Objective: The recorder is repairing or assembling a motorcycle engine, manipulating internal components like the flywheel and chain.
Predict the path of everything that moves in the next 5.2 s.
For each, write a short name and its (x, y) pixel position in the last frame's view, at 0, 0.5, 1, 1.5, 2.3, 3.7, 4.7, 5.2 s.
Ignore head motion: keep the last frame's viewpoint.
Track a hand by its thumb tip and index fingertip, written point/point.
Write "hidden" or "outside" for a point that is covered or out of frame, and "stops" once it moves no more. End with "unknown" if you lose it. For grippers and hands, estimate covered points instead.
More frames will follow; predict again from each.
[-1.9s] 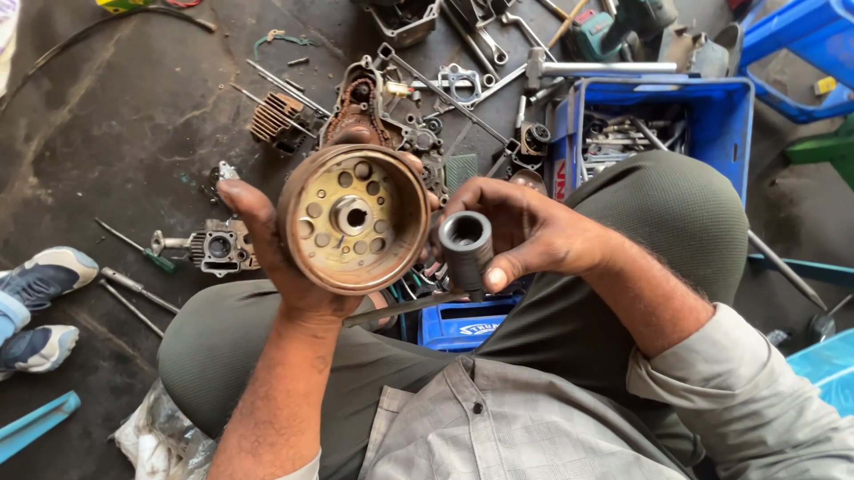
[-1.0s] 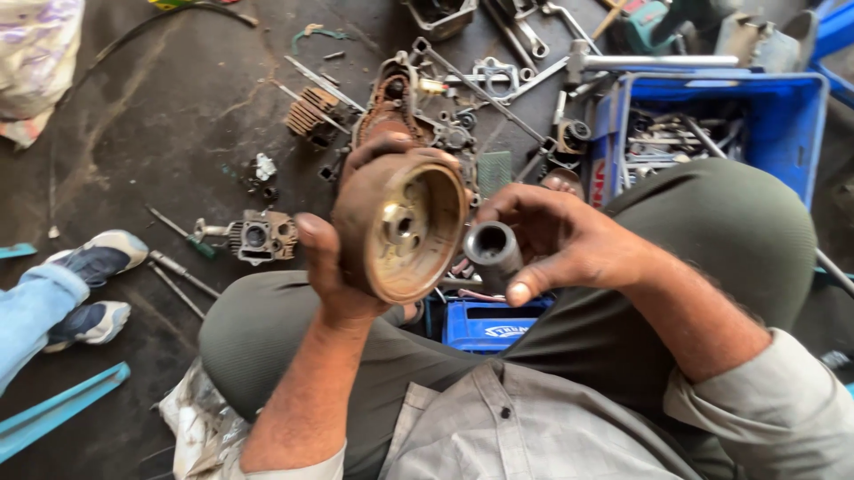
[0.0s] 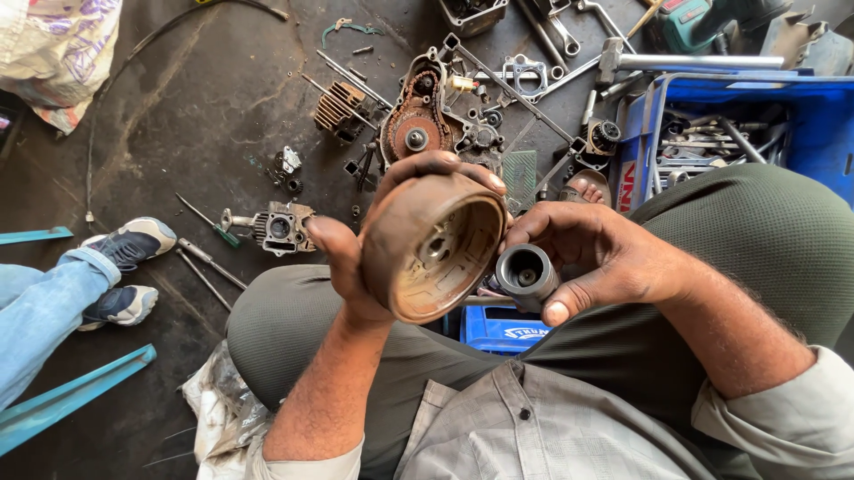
rusty round flywheel: (434, 248) (427, 228) (423, 202) (420, 211) (422, 209) (401, 194) (393, 220) (392, 218)
cylindrical flywheel puller with handle: (526, 277) (535, 288) (550, 262) (538, 264) (527, 266) (547, 219) hidden hidden
left hand: (309, 234)/(453, 172) (317, 166)/(453, 151) (310, 165)/(455, 144) (298, 175)/(441, 144) (301, 170)/(444, 142) (280, 179)/(416, 147) (279, 207)/(390, 160) (282, 205)/(397, 163)
right hand: (552, 316)/(511, 254) (572, 327)/(510, 257) (582, 291)/(517, 230) (571, 293)/(508, 239) (558, 299)/(502, 243) (524, 240)/(515, 221) (531, 307)/(521, 304) (532, 306)/(519, 300)

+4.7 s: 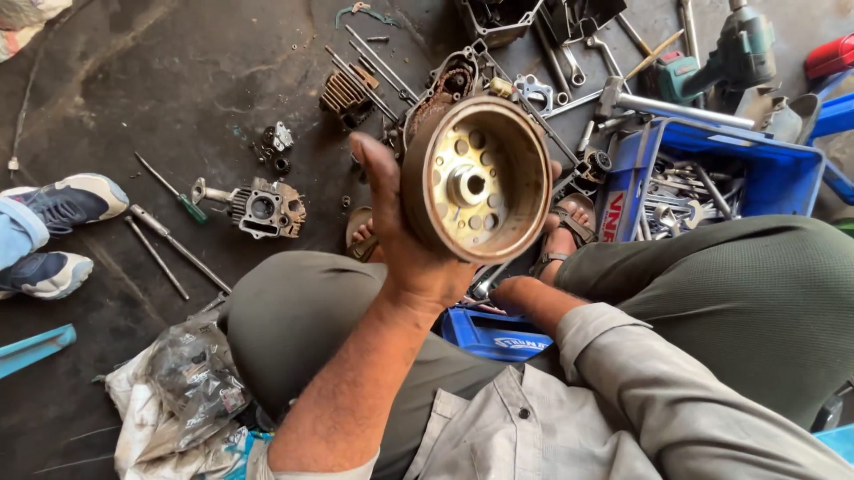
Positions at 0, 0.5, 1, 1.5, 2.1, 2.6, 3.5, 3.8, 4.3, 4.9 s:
rusty round flywheel: (478, 180) (475, 180) (455, 188) (462, 194) (458, 174) (473, 150) (294, 185) (305, 180) (307, 181) (313, 182)
left hand: (355, 146)/(484, 117) (358, 144)/(489, 121) (337, 153)/(469, 110) (372, 161)/(452, 127) (349, 128)/(447, 117) (431, 147)/(422, 126) (267, 180)/(254, 162) (290, 188)/(278, 185) (293, 198)/(283, 196) (299, 205)/(293, 197)
right hand: (509, 310)/(498, 307) (510, 309)/(497, 303) (500, 291)/(487, 269) (501, 114)/(469, 112) (468, 137)/(461, 104) (475, 123)/(474, 72) (537, 99)/(554, 29) (527, 103)/(538, 42) (606, 28)/outside (597, 62)/(607, 30)

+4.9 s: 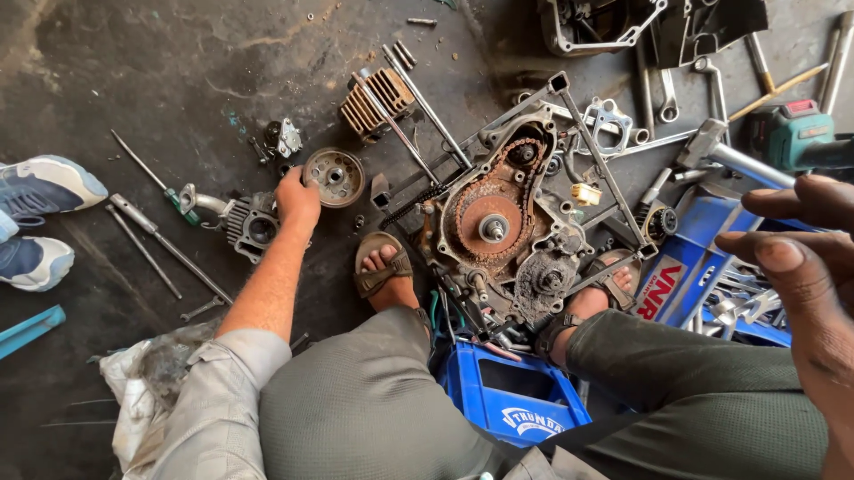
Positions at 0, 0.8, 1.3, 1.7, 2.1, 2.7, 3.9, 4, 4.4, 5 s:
cylinder head with intake pipe: (256, 228) (270, 230) (269, 273) stops
small silver oil pump: (286, 137) (286, 137) (286, 137) (286, 137) (286, 137) (316, 126) stops
left hand: (314, 181)/(308, 169) (323, 243)/(297, 204) (314, 275)/(290, 244) (310, 192)/(284, 177) (304, 164)/(276, 159) (314, 148)/(302, 146) (297, 174)/(285, 158) (297, 176)/(281, 159) (296, 175)/(283, 158) (315, 162)/(304, 166)
right hand: (771, 243)/(804, 182) (751, 260)/(772, 204) (739, 261)/(764, 209) (709, 257)/(731, 202) (736, 255)/(748, 205) (713, 242)/(716, 200) (712, 247)/(719, 212) (712, 247)/(719, 212) (705, 244)/(709, 209) (702, 240)/(703, 204)

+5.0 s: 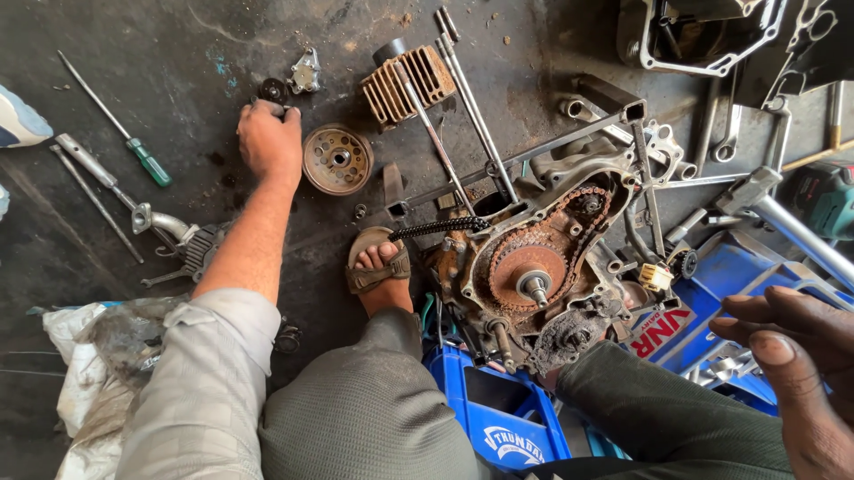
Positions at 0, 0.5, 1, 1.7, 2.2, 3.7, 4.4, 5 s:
black round chain roller: (272, 91) (272, 91) (272, 97) (325, 145) hidden hidden hidden hidden
left hand: (295, 110)/(280, 113) (328, 150)/(313, 144) (281, 101)/(269, 88) (318, 146)/(312, 141) (276, 132)/(267, 126) (270, 125)/(265, 115) (275, 122)/(255, 106) (274, 121)/(253, 106)
right hand: (771, 345)/(777, 297) (759, 343)/(769, 295) (762, 338)/(771, 290) (765, 338)/(775, 291) (751, 331)/(765, 286) (739, 325)/(746, 279) (733, 321)/(742, 273) (732, 320)/(744, 273)

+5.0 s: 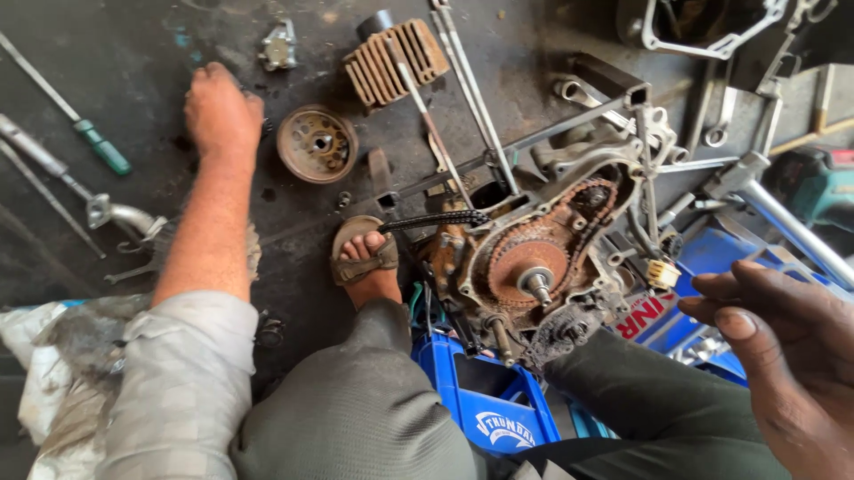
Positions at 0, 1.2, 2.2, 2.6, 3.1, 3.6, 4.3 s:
left hand: (246, 94)/(221, 77) (239, 96)/(219, 84) (292, 127)/(282, 124) (227, 110)/(217, 101) (239, 109)/(232, 109) (242, 102)/(232, 102) (303, 128)/(289, 125)
right hand: (734, 317)/(748, 269) (774, 305)/(804, 251) (783, 311)/(814, 260) (772, 310)/(799, 259) (771, 305)/(798, 255) (761, 304)/(789, 253) (763, 315)/(795, 260)

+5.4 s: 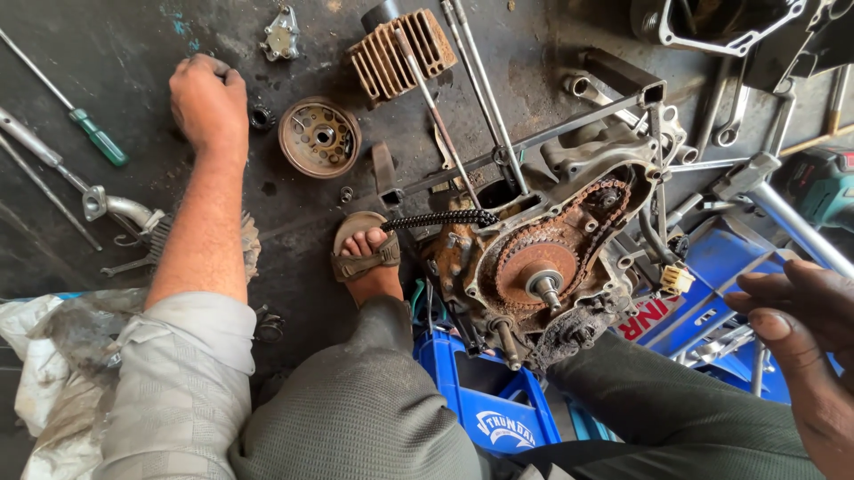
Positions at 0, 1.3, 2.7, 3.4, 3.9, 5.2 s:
small silver oil pump: (279, 36) (279, 36) (279, 36) (298, 89) (327, 102) (321, 118)
small metal lever arm: hidden (209, 66) (297, 120) hidden hidden hidden
left hand: (232, 73)/(224, 72) (211, 80)/(196, 74) (290, 47)/(258, 18) (323, 109)/(268, 49) (347, 121)/(314, 64) (290, 119)/(259, 102)

